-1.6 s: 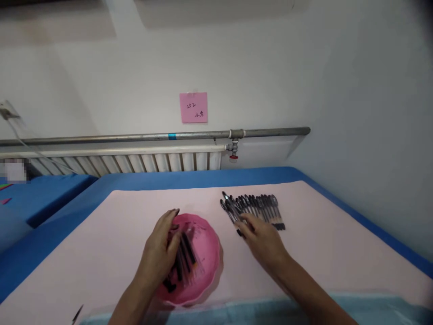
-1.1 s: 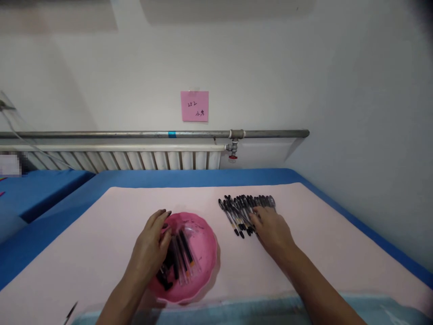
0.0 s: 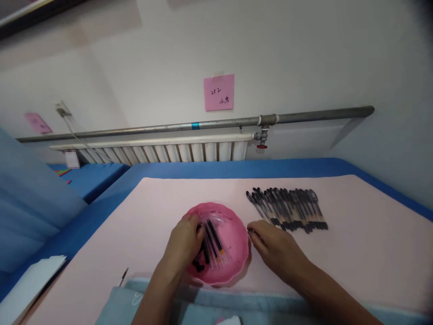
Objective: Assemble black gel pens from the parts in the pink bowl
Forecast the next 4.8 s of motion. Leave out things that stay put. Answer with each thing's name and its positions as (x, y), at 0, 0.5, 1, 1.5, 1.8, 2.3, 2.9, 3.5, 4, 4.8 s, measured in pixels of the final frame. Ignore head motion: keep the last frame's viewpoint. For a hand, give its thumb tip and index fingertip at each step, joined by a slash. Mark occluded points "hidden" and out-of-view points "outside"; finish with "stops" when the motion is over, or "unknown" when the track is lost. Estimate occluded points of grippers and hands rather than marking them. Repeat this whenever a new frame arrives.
clear pen barrel: hidden hidden hidden hidden hidden (225, 229) (242, 231) (242, 233) (241, 235) (244, 224)
black ink refill: hidden hidden hidden hidden (217, 237) (233, 231) (276, 211) (273, 213) (249, 223) hidden
left hand: (200, 226)/(201, 229) (208, 233)/(208, 238) (198, 223)/(199, 224) (206, 231)/(206, 231) (210, 233)/(210, 235) (234, 230)/(228, 239) (239, 238)/(246, 239) (240, 240)/(248, 239) (243, 240)/(249, 245) (200, 210)/(203, 211)
right hand: (252, 230)/(248, 235) (253, 229)/(249, 234) (250, 231)/(243, 233) (249, 233)/(240, 236) (248, 234)/(240, 236) (236, 248)/(237, 253) (270, 213)/(268, 215) (270, 214)/(268, 217) (252, 225)/(249, 221) (240, 235)/(246, 241)

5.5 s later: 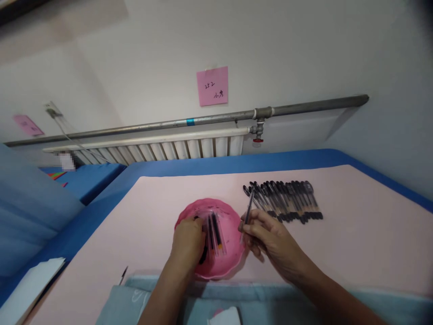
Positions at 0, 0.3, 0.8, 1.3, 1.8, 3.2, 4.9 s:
clear pen barrel: (248, 215) (247, 215) (248, 214) (262, 211) (262, 212) (254, 216) (232, 249)
black pen end plug: hidden hidden hidden (231, 232) (232, 233) (232, 231) (232, 282)
left hand: (202, 230)/(205, 229) (201, 229)/(203, 229) (198, 229)/(201, 229) (238, 235)/(229, 235) (239, 236)/(232, 236) (234, 221)/(234, 238) (238, 230)/(233, 238)
right hand: (242, 223)/(247, 225) (242, 224)/(246, 226) (242, 225)/(247, 226) (253, 218)/(255, 215) (250, 220)/(251, 220) (248, 217)/(252, 220) (227, 249)/(231, 250)

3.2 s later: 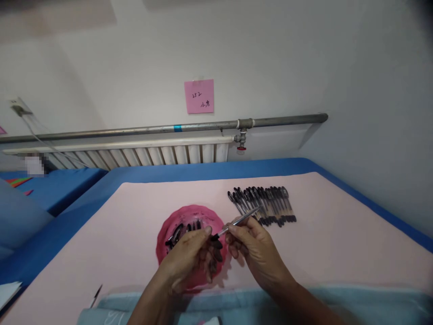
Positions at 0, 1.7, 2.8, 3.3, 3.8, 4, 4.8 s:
clear pen barrel: (235, 222) (214, 257) (161, 217) (164, 219) (168, 221) (173, 218) (187, 219)
black pen end plug: (214, 238) (213, 291) hidden hidden hidden hidden hidden
black rubber grip sleeve: hidden hidden hidden hidden (185, 230) (199, 203) (196, 204)
left hand: (216, 228)/(216, 245) (220, 237)/(216, 245) (164, 210)/(166, 219) (169, 212)/(168, 222) (173, 214)/(172, 224) (176, 214)/(177, 224) (188, 220)/(193, 226)
right hand: (229, 223)/(233, 226) (209, 257)/(213, 257) (187, 239)/(179, 248) (194, 250)/(186, 256) (194, 230)/(186, 232) (197, 203)/(197, 197) (196, 203)/(199, 197)

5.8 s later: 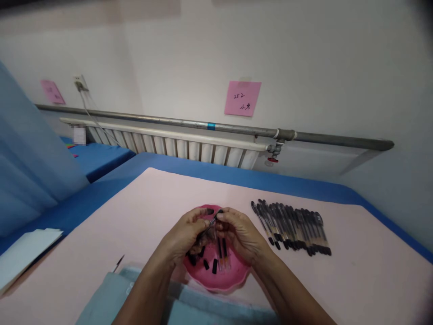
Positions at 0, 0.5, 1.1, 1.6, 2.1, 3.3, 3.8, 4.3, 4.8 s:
clear pen barrel: (208, 227) (207, 228) (195, 217) (184, 210) (180, 210) (185, 210) stops
black rubber grip sleeve: (219, 214) (216, 217) (203, 206) (190, 196) (186, 195) (190, 197) (191, 198) (187, 196) (190, 199)
left hand: (213, 221)/(216, 213) (215, 219)/(216, 209) (204, 206)/(202, 213) (191, 200)/(189, 207) (188, 198)/(186, 204) (189, 201)/(188, 208) (189, 203)/(189, 209) (186, 202)/(186, 207) (190, 203)/(189, 210)
right hand: (217, 216)/(220, 215) (214, 218)/(215, 218) (213, 232)/(213, 233) (226, 231)/(223, 236) (208, 246)/(192, 243) (222, 244)/(216, 249) (222, 240)/(213, 248) (209, 236)/(204, 241) (210, 235)/(204, 240)

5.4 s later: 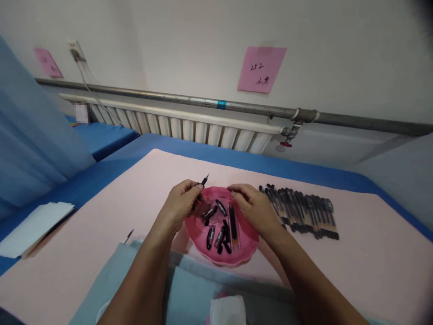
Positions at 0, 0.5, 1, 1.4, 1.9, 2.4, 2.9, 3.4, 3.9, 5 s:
clear pen barrel: (198, 192) (214, 203) stops
black rubber grip sleeve: (204, 181) (223, 194) (225, 195) (225, 196) (226, 196) (227, 197) (228, 196) (225, 196) (225, 193) (227, 199)
left hand: (204, 186)/(203, 193) (221, 197)/(220, 201) (223, 198)/(222, 203) (222, 199)/(222, 204) (225, 198)/(220, 206) (227, 198)/(223, 205) (227, 197)/(223, 204) (225, 197)/(221, 204) (224, 196)/(220, 203) (226, 201)/(221, 208)
right hand: (231, 194)/(225, 191) (234, 188)/(234, 186) (236, 187)/(237, 184) (234, 189)/(235, 186) (233, 192)/(235, 187) (233, 191)/(229, 184) (233, 189)/(228, 187) (230, 189)/(228, 193) (228, 194)/(227, 191) (231, 191)/(233, 196)

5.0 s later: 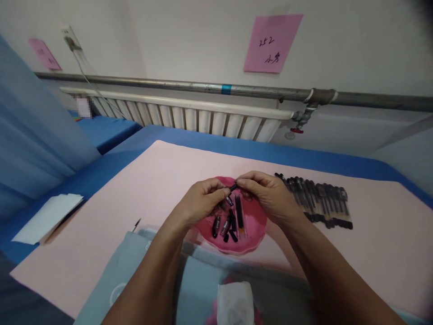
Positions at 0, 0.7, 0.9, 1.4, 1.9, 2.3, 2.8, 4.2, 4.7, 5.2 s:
clear pen barrel: (222, 195) (219, 196) (220, 196) (196, 181) (196, 180) (197, 181) (201, 183) (201, 184) (201, 184) (196, 182)
black rubber grip sleeve: (233, 188) (229, 189) (229, 189) (204, 172) (203, 171) (204, 172) (208, 175) (209, 179) (208, 178) (203, 175)
metal pen tip cone: (237, 184) (234, 187) (234, 186) (208, 167) (207, 166) (209, 168) (212, 171) (213, 175) (212, 175) (207, 171)
pen cap with black clip: hidden hidden (229, 199) (227, 196) (226, 193) (225, 195) (228, 187) (238, 194) hidden hidden
left hand: (232, 189)/(227, 197) (229, 190)/(225, 198) (228, 191)/(224, 199) (204, 176)/(202, 184) (201, 175)/(199, 183) (202, 176)/(201, 184) (205, 179)/(206, 186) (205, 182)/(206, 190) (205, 182)/(205, 189) (199, 179)/(201, 186)
right hand: (237, 180)/(239, 185) (235, 186)/(236, 187) (235, 185)/(235, 187) (222, 199)/(214, 200) (232, 192)/(222, 189) (230, 194)/(221, 188) (232, 192)/(226, 183) (241, 203)/(235, 201) (240, 211)/(237, 215) (224, 209)/(216, 212)

